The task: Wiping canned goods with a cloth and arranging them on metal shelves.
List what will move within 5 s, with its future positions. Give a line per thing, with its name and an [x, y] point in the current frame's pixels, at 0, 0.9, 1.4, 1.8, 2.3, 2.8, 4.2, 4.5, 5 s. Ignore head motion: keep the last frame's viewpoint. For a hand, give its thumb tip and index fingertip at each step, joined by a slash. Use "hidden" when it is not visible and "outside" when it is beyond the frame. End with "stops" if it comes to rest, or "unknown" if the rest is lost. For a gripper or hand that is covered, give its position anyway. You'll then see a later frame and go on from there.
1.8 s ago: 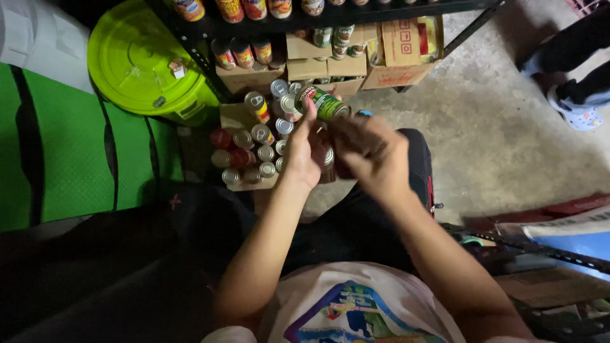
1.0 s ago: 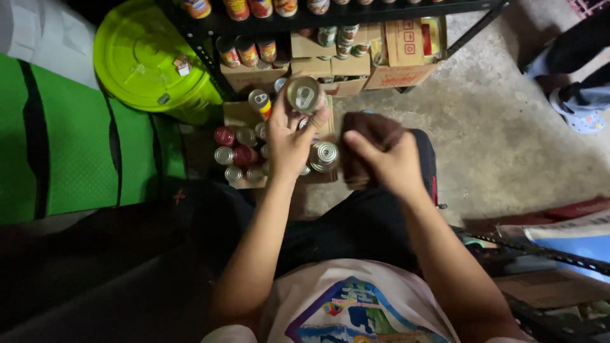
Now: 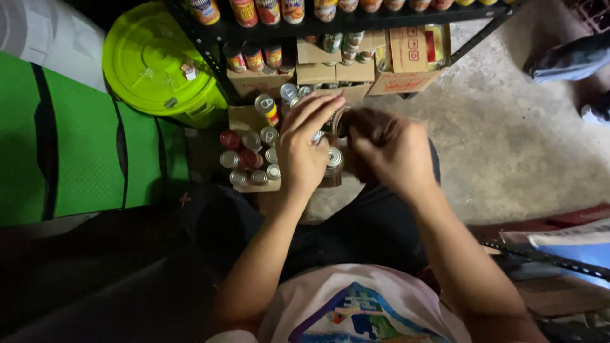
brown cloth: [368, 136] [466, 111] [532, 24] hidden outside outside [372, 70] [348, 116] [354, 121]
green Young's Town sardine can: [334, 121] [371, 55] outside hidden hidden hidden hidden hidden hidden
left hand: [320, 134]/[338, 97] [329, 11]/[388, 0] outside outside outside outside [176, 28]/[189, 17] [193, 90]/[200, 79] [250, 114]/[254, 104]
right hand: [355, 136]/[354, 116] [436, 88]/[435, 92] [470, 0]/outside unknown

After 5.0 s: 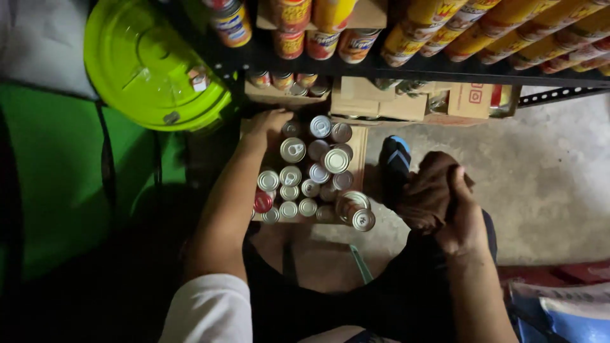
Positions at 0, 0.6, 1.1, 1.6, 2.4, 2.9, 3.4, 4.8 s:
brown cloth: [427, 192] [422, 199] [491, 222] [551, 245] outside [586, 300] [545, 297] [477, 270]
green Young's Town sardine can: hidden [263, 112] [421, 184] [476, 217] [515, 246] [496, 248] [516, 204] [441, 174]
left hand: [288, 125]/[293, 114] [262, 116]/[261, 92] [406, 171]/[432, 167] [481, 220]/[489, 195] [517, 236]/[539, 220] [517, 252]/[513, 235] [493, 218]/[520, 206] [416, 154]/[442, 146]
right hand: [465, 169]/[429, 165] [467, 181]/[427, 169] [525, 220]/[526, 191] [519, 246]/[556, 218] [574, 282]/outside [556, 305]/outside [488, 310]/[537, 284] [514, 291]/[497, 246]

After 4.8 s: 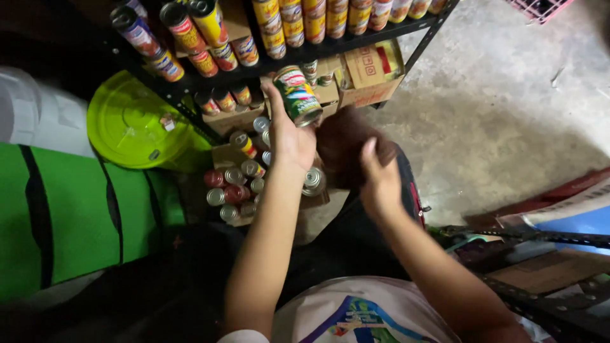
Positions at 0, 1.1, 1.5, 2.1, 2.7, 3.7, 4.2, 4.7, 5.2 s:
brown cloth: [349, 143] [364, 126] [360, 131] [380, 128] [364, 137] [366, 131] [356, 139] [383, 135] [384, 137]
green Young's Town sardine can: [298, 96] [316, 106] [315, 101] [317, 115] [326, 121] [331, 121] [328, 121] [321, 117] [318, 109]
left hand: [265, 86]/[293, 80] [316, 110]/[325, 101] [316, 106]/[315, 93] [322, 126]/[314, 93] [317, 133]/[332, 97] [321, 136]/[334, 95] [323, 140]/[333, 98] [326, 132]/[315, 94] [338, 130]/[292, 87]
right hand: [369, 140]/[359, 124] [349, 119]/[351, 105] [341, 125]/[346, 113] [358, 126]/[360, 104] [350, 140]/[347, 120] [356, 130]/[353, 114] [340, 135]/[342, 119] [392, 110]/[377, 103] [370, 128]/[378, 98]

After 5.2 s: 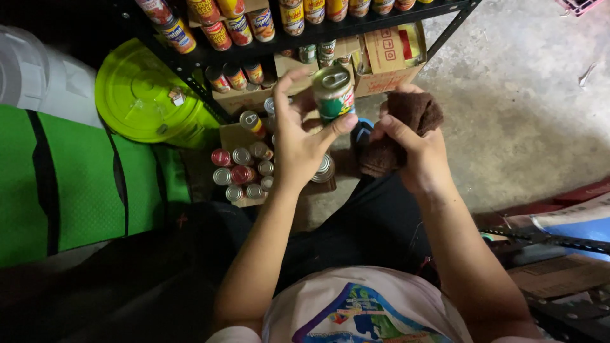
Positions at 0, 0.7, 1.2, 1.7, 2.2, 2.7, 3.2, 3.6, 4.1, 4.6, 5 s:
brown cloth: [400, 131] [395, 124] outside outside outside outside [406, 76] [402, 117] [402, 122] [378, 141] [393, 133]
green Young's Town sardine can: [334, 94] [347, 107] outside outside outside hidden hidden hidden hidden hidden hidden
yellow and red 555 sardine can: [253, 124] [253, 124] [253, 124] [253, 124] [253, 124] [253, 124] [253, 124] [253, 124] [244, 134] [237, 149] [205, 132]
left hand: [353, 120]/[307, 68] [334, 112]/[336, 84] outside outside outside outside outside [219, 108]/[212, 89] [250, 145]/[238, 118] [246, 156]/[241, 142] [218, 146]/[210, 137]
right hand: [387, 120]/[399, 87] [362, 130]/[372, 100] outside outside outside outside [415, 40]/[405, 41] [424, 85]/[400, 85] [417, 90]/[400, 104] [392, 124]/[390, 127] [407, 117]/[381, 111]

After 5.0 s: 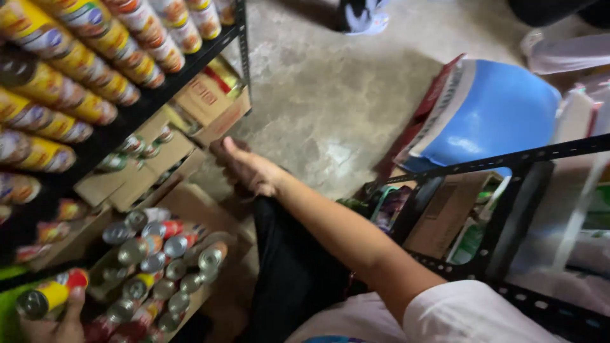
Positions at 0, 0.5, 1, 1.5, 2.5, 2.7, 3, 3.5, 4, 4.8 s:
brown cloth: [232, 160] [229, 154] [193, 219] [184, 200] [188, 204] [187, 212] [200, 224] [223, 208] [237, 173] [224, 210]
yellow and red 555 sardine can: [52, 293] [175, 225] hidden hidden [161, 176] [171, 170] [172, 175] [161, 172] [168, 174] [155, 188]
left hand: [83, 292]/[65, 291] [159, 234]/[174, 209] [182, 211]/[201, 188] [169, 195]/[192, 166] [149, 186]/[175, 155] [155, 185]/[180, 154] [151, 179]/[186, 145] [139, 168]/[168, 150] [163, 179]/[186, 159] [159, 191]/[156, 175]
right hand: [231, 141]/[208, 150] [224, 140]/[213, 134] [209, 235]/[173, 207] [202, 227]/[159, 184] [192, 223]/[166, 180] [199, 230]/[156, 212] [201, 227]/[170, 203] [231, 202]/[211, 178] [211, 179]/[206, 166] [205, 211]/[198, 197]

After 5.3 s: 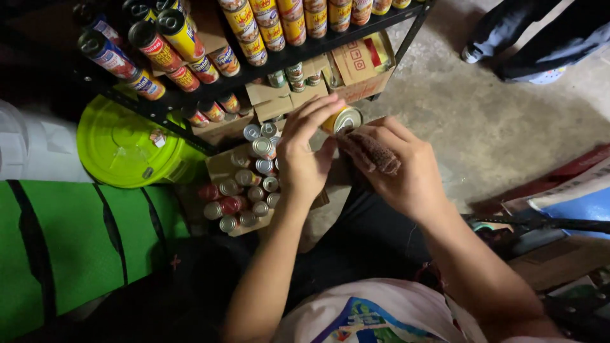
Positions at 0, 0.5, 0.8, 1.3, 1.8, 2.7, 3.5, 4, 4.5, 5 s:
brown cloth: [368, 154] [364, 139] [356, 131] [380, 135] [388, 25] [372, 87] [391, 144] [382, 126] [379, 117] [390, 101]
yellow and red 555 sardine can: [340, 120] [336, 130] [329, 129] [309, 116] outside hidden outside outside outside hidden
left hand: [331, 137]/[337, 100] [337, 140]/[338, 105] [328, 142]/[326, 104] [331, 128]/[293, 94] [344, 11]/outside [210, 143]/[205, 132] unknown
right hand: [353, 158]/[352, 133] [357, 138]/[353, 118] [351, 137]/[350, 115] [361, 124]/[359, 112] [337, 34]/[352, 0] [365, 57]/[369, 57] [400, 130]/[380, 132] [385, 115]/[372, 131] [378, 104]/[374, 123] [407, 78]/[392, 78]

